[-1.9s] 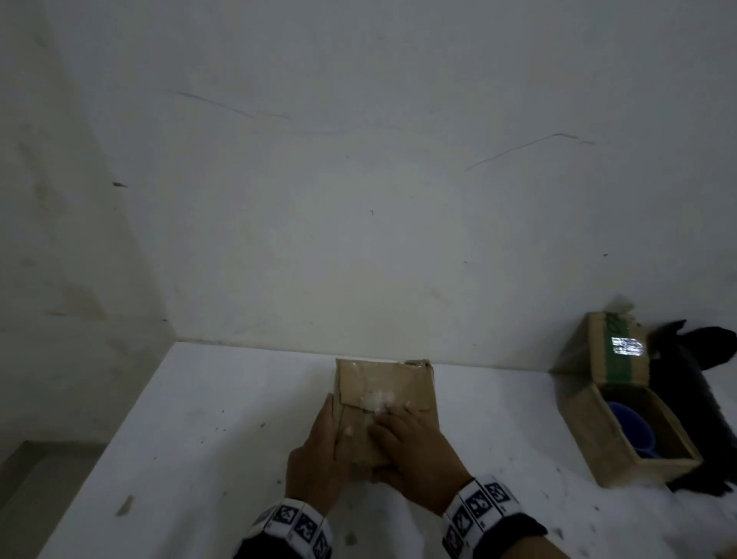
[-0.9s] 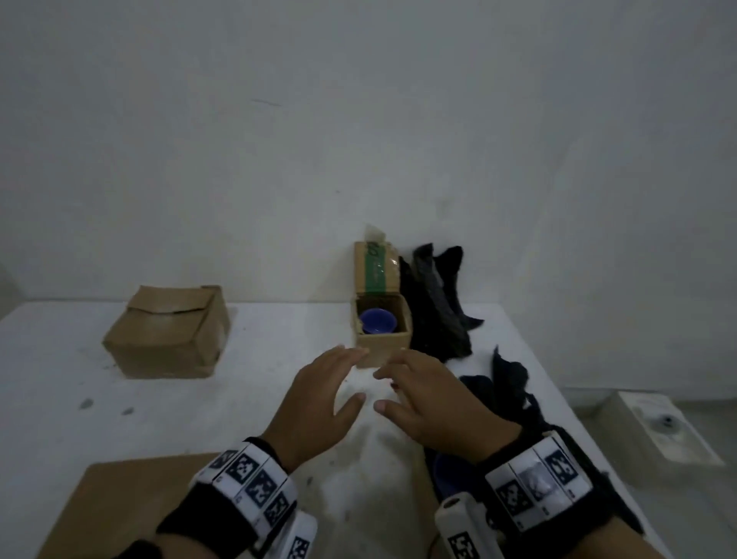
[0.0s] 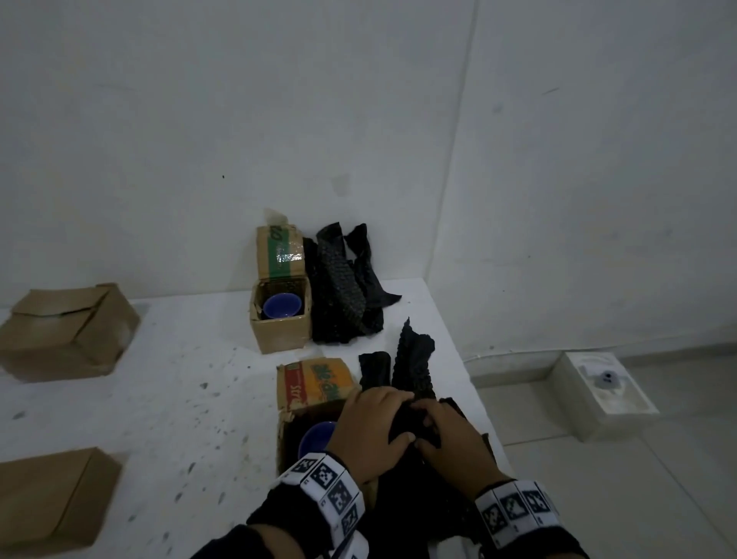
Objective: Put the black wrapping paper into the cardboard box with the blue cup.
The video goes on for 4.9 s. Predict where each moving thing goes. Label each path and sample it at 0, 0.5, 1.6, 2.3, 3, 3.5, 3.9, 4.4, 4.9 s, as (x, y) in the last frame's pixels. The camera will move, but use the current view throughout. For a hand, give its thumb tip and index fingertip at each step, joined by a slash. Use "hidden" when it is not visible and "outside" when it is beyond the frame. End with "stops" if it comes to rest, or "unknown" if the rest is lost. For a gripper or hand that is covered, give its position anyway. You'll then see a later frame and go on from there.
black wrapping paper strip: (412, 429) (396, 376) (304, 424) (308, 422) hidden hidden hidden hidden hidden
black wrapping paper strip: hidden hidden (410, 418) (410, 418) (410, 418) (455, 400) (458, 359) (389, 351) (302, 412)
left hand: (416, 430)/(415, 386) (376, 363)/(383, 358) (285, 421)/(288, 401) (289, 427)/(292, 402) (308, 425)/(302, 403) (423, 417)/(441, 385) (424, 392)/(439, 345) (338, 362)/(328, 350) (288, 436)/(294, 423)
right hand: (413, 437)/(409, 406) (396, 368)/(397, 347) (305, 439)/(332, 422) (300, 430)/(325, 415) (369, 424)/(367, 409) (429, 430)/(445, 424) (441, 376)/(435, 373) (387, 372)/(387, 348) (342, 417)/(329, 413)

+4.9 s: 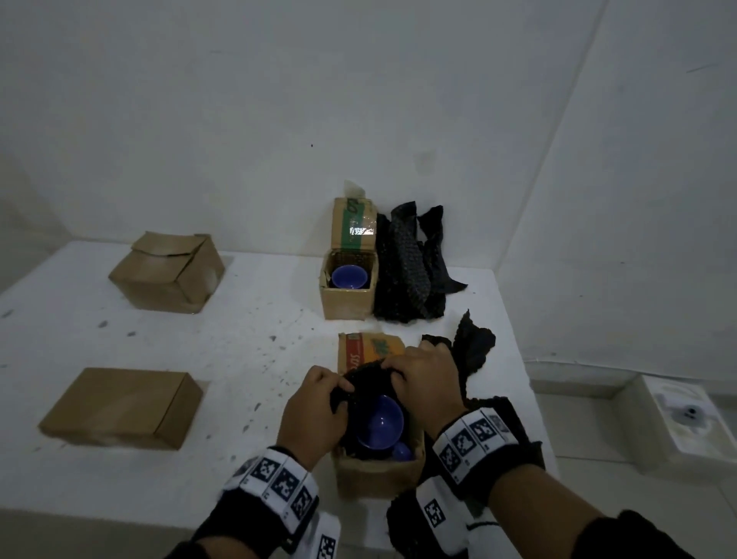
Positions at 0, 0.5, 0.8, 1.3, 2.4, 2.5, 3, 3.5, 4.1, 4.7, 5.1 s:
black wrapping paper strip: (366, 383) (355, 396) (348, 407) (338, 421) (346, 403) (345, 404) hidden hidden hidden hidden hidden
pointed black wrapping paper strip: (472, 346) (472, 346) (472, 346) (472, 346) (472, 346) (472, 346) (472, 346) (468, 353) (444, 353) (414, 330) (379, 368)
left hand: (344, 400)/(351, 389) (345, 396)/(347, 365) (334, 379)/(342, 365) (322, 389)/(342, 373) (332, 392)/(345, 372) (333, 392)/(345, 372) (367, 385)/(358, 368) (485, 420)/(468, 373) (472, 381)/(447, 334) (399, 349)/(401, 334) (357, 388)/(361, 370)
right hand: (395, 394)/(384, 387) (375, 417)/(379, 392) (364, 397)/(374, 393) (344, 417)/(344, 404) (347, 430)/(354, 394) (350, 425)/(355, 392) (404, 392)/(397, 379) (475, 458)/(463, 418) (476, 350)/(460, 343) (492, 336)/(469, 328) (418, 375)/(407, 367)

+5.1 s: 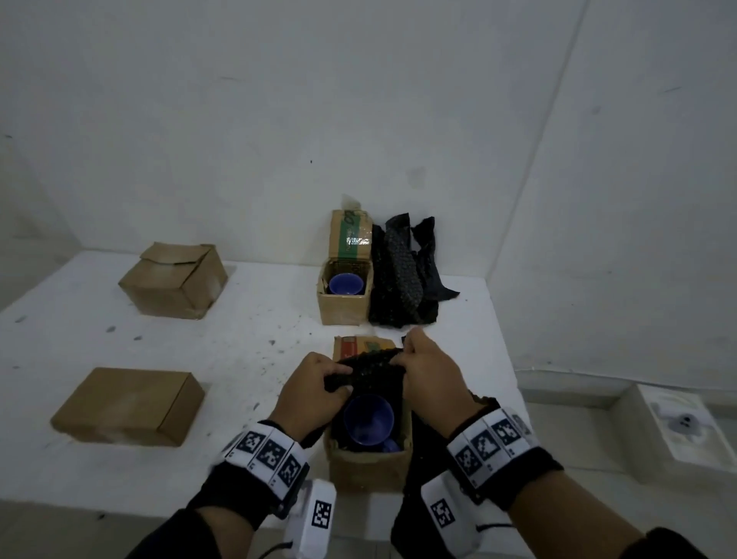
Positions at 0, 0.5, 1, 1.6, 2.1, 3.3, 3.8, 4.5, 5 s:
pointed black wrapping paper strip: (371, 369) (365, 395) (357, 396) (350, 417) (335, 423) (351, 403) (358, 402) (353, 403) (354, 397)
left hand: (347, 383)/(351, 366) (349, 393)/(350, 369) (346, 393)/(344, 365) (337, 384)/(337, 364) (314, 357)/(345, 357) (329, 364)/(345, 355) (332, 367)/(341, 356) stops
right hand: (404, 371)/(395, 364) (357, 415)/(384, 390) (359, 398)/(370, 386) (346, 421)/(350, 394) (346, 425)/(346, 426) (344, 427)/(363, 408) (363, 410)/(376, 406) (347, 411)/(356, 391) (338, 418)/(342, 402)

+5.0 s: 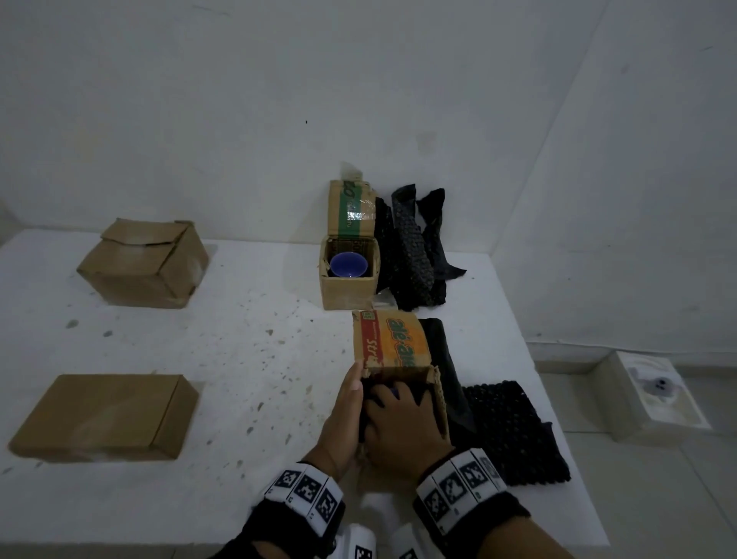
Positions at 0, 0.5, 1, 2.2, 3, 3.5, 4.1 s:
smooth black wrapping paper strip: (446, 371) (446, 371) (446, 371) (459, 374) (451, 349) (375, 414) (363, 432)
left hand: (364, 370)/(367, 349) (351, 376)/(364, 356) (351, 374)/(365, 355) (449, 374)/(467, 356) (440, 358)/(425, 336) (386, 429)/(387, 431) (353, 369)/(371, 365)
right hand: (364, 420)/(363, 399) (376, 411)/(410, 377) (366, 424)/(381, 395) (454, 394)/(451, 397) (463, 344)/(457, 343) (425, 442)/(434, 452) (369, 450)/(379, 469)

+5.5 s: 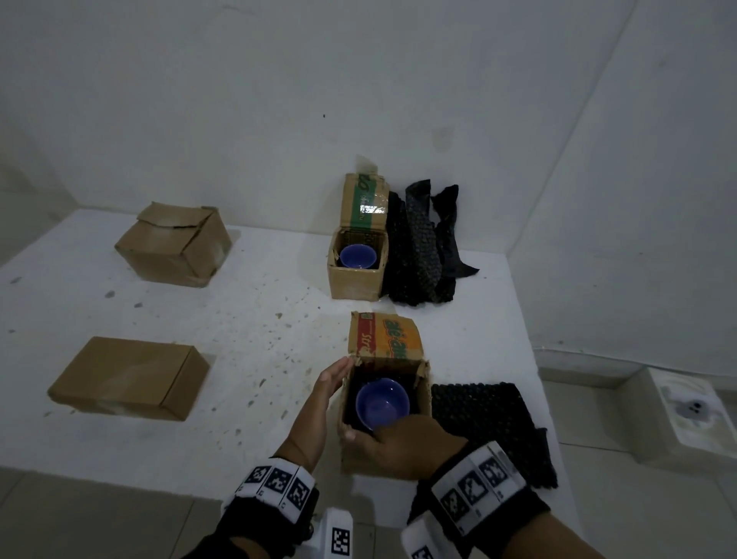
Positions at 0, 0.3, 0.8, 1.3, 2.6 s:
wide black wrapping paper strip: (420, 501) (426, 491) (436, 475) (446, 459) (426, 374)
left hand: (328, 372)/(350, 355) (330, 372)/(351, 355) (335, 373)/(351, 356) (456, 425)/(462, 383) (435, 354)/(443, 338)
right hand: (345, 435)/(385, 468) (354, 393)/(361, 390) (365, 406)/(375, 372) (476, 414)/(473, 395) (451, 362)/(460, 313)

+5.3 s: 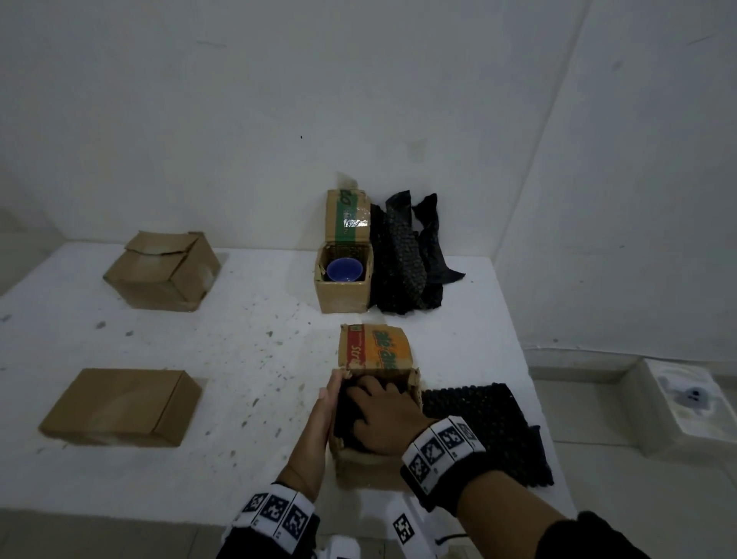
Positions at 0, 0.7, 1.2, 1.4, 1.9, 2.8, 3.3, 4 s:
square black bubble wrap sheet: (489, 429) (518, 429) (523, 421) (542, 382) (426, 363) (360, 398) (367, 400) (369, 398)
left hand: (335, 380)/(345, 367) (485, 422)/(454, 391) (478, 436)/(434, 394) (488, 393)/(439, 356) (370, 359)/(351, 335) (334, 374)/(327, 348) (329, 369)/(340, 357) (321, 370)/(334, 361)
right hand: (355, 421)/(349, 392) (510, 434)/(534, 427) (518, 427)/(517, 427) (537, 393)/(526, 382) (453, 361)/(444, 350) (339, 438)/(355, 392) (346, 437)/(349, 383) (350, 421)/(348, 404)

